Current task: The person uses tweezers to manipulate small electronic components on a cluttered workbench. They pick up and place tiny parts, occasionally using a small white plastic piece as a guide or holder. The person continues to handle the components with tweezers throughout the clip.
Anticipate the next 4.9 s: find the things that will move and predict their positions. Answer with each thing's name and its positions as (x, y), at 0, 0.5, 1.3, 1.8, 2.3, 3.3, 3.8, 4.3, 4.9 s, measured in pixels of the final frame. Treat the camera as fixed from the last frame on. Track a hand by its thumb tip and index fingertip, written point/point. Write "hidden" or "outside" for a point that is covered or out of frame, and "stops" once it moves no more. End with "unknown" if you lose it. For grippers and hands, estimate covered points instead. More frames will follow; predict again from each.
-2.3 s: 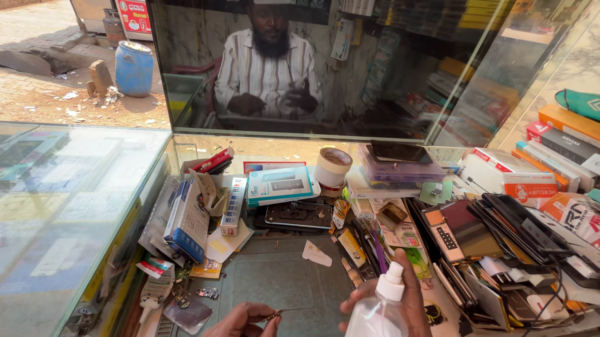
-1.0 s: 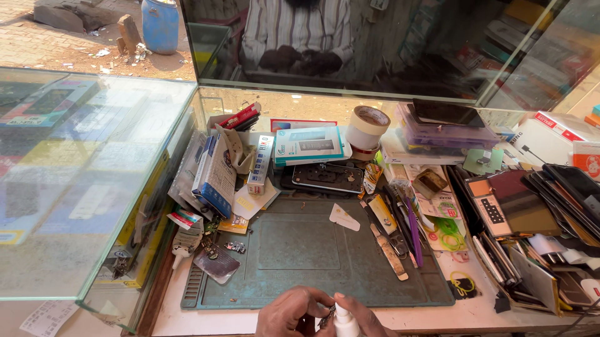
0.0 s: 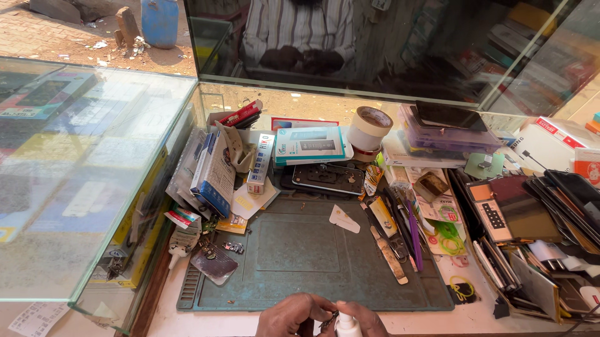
clear spray bottle with white nozzle: (348, 330) outside (599, 198) outside outside outside stops
silver metal tweezers: hidden hidden hidden hidden hidden (465, 316) (478, 326) (558, 283) outside
small dark circuit board: (329, 319) outside (354, 273) hidden hidden outside outside outside outside
left hand: (332, 321)/(320, 320) outside (360, 267)/(356, 266) unknown
right hand: outside/(334, 302) outside/(353, 322) (575, 193)/outside (595, 119)/outside outside outside/(479, 322) (470, 318)/(473, 307) (579, 297)/(579, 288) outside

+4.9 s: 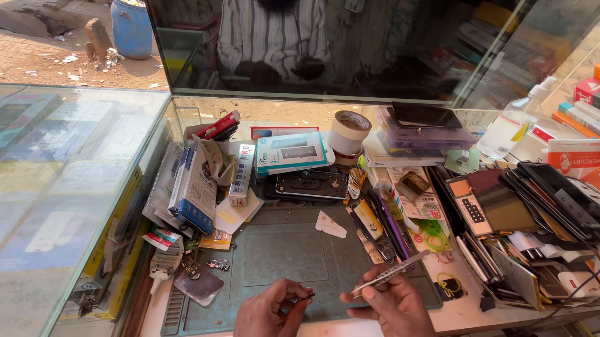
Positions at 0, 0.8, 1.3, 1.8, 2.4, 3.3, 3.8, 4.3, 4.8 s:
silver metal tweezers: (390, 272) (363, 290) (356, 302) (355, 291) (362, 297) outside outside (403, 330) (372, 324)
small dark circuit board: (302, 298) (308, 290) (303, 302) (304, 305) (298, 311) (284, 301) (295, 304) (310, 315) (312, 317)
left hand: (306, 301)/(301, 293) (308, 299)/(300, 294) (303, 311)/(297, 309) (302, 310)/(294, 311) (299, 316)/(294, 308) (283, 309)/(285, 293) (294, 311)/(296, 293) (312, 320)/(308, 311) (314, 325)/(307, 317)
right hand: (368, 289)/(366, 274) (336, 293)/(334, 290) (328, 306)/(326, 300) (333, 298)/(329, 295) (337, 300)/(332, 297) outside outside (374, 326)/(375, 315) (344, 322)/(344, 317)

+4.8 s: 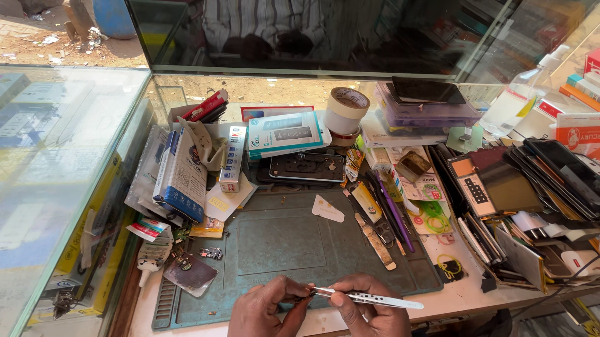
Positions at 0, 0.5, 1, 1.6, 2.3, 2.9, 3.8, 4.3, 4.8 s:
silver metal tweezers: (367, 298) (358, 301) (349, 293) (343, 296) (375, 330) outside outside outside outside
small dark circuit board: (306, 293) (300, 298) (296, 303) (291, 310) (294, 314) (299, 318) (293, 329) (292, 335) (292, 335)
left hand: (308, 300)/(301, 292) (298, 307)/(290, 306) (293, 310)/(283, 308) (289, 319)/(280, 314) (292, 319)/(284, 314) (300, 323)/(291, 319) outside/(283, 336) outside outside
right hand: (339, 297)/(339, 291) (328, 301)/(329, 297) (330, 291)/(327, 289) (330, 294)/(324, 291) (369, 312)/(360, 303) (347, 331)/(350, 313) outside/(354, 328) outside outside

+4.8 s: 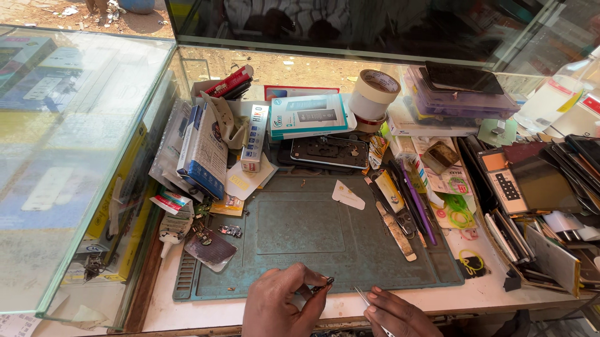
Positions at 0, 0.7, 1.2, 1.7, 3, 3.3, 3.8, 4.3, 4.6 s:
silver metal tweezers: (377, 315) (372, 311) (397, 301) (391, 293) (382, 319) (385, 306) (403, 313) (425, 313) (395, 317)
small dark circuit board: (324, 284) (329, 285) (326, 285) (325, 292) (328, 304) (328, 307) (326, 308) (327, 305) (328, 301)
left hand: (325, 291)/(319, 285) (327, 293)/(322, 287) (327, 289)/(321, 285) (324, 296)/(319, 289) (321, 316)/(315, 314) (324, 312)/(312, 316) (324, 311)/(316, 309) (329, 306)/(323, 297) (329, 306)/(325, 295)
right hand: (368, 314)/(372, 304) (372, 324)/(366, 305) (402, 314)/(402, 298) (386, 299)/(395, 293) (352, 304)/(362, 301) (362, 304)/(368, 299) (377, 303)/(382, 301) (397, 298)/(405, 296) (387, 316)/(397, 311)

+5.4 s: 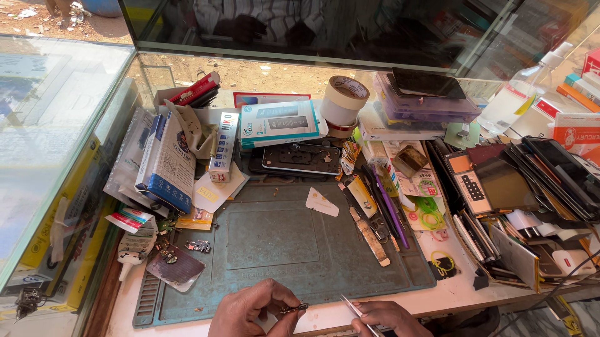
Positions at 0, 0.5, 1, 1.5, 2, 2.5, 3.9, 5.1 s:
silver metal tweezers: (364, 320) (396, 304) (407, 287) (379, 292) (377, 304) (374, 309) (355, 308) (335, 283)
small dark circuit board: (293, 308) (295, 308) (308, 298) (303, 299) (290, 306) (269, 302) (266, 311) hidden
left hand: (295, 314)/(291, 302) (295, 316)/(290, 301) (301, 298)/(299, 296) (302, 299)/(296, 291) (294, 309)/(287, 299) (278, 305)/(270, 303) (268, 308)/(248, 322) (262, 318)/(249, 320)
right hand: (354, 318)/(365, 316) (384, 299)/(392, 294) (389, 275)/(390, 270) (368, 283)/(371, 277) (366, 297)/(367, 290) (363, 301)/(362, 296) (347, 300)/(348, 299) (339, 268)/(342, 259)

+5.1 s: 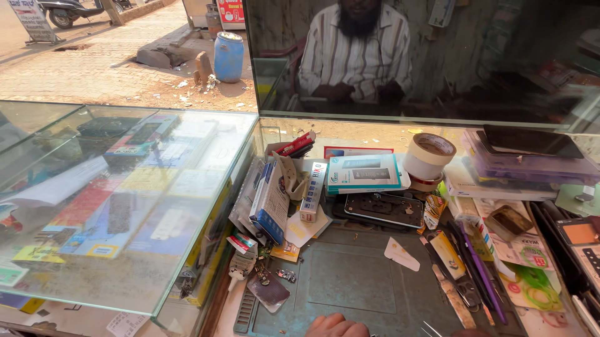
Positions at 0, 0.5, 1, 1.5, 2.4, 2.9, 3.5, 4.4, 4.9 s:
silver metal tweezers: (435, 331) (463, 328) (430, 317) (429, 327) (421, 329) (434, 327) (431, 335) (527, 318) (469, 332)
right hand: (439, 315)/(443, 308) (474, 313)/(468, 309) (421, 323)/(416, 308) (422, 330)/(426, 320) (412, 329)/(417, 319) (429, 333)/(427, 320) outside/(427, 333) (546, 321)/(527, 303) (490, 335)/(477, 332)

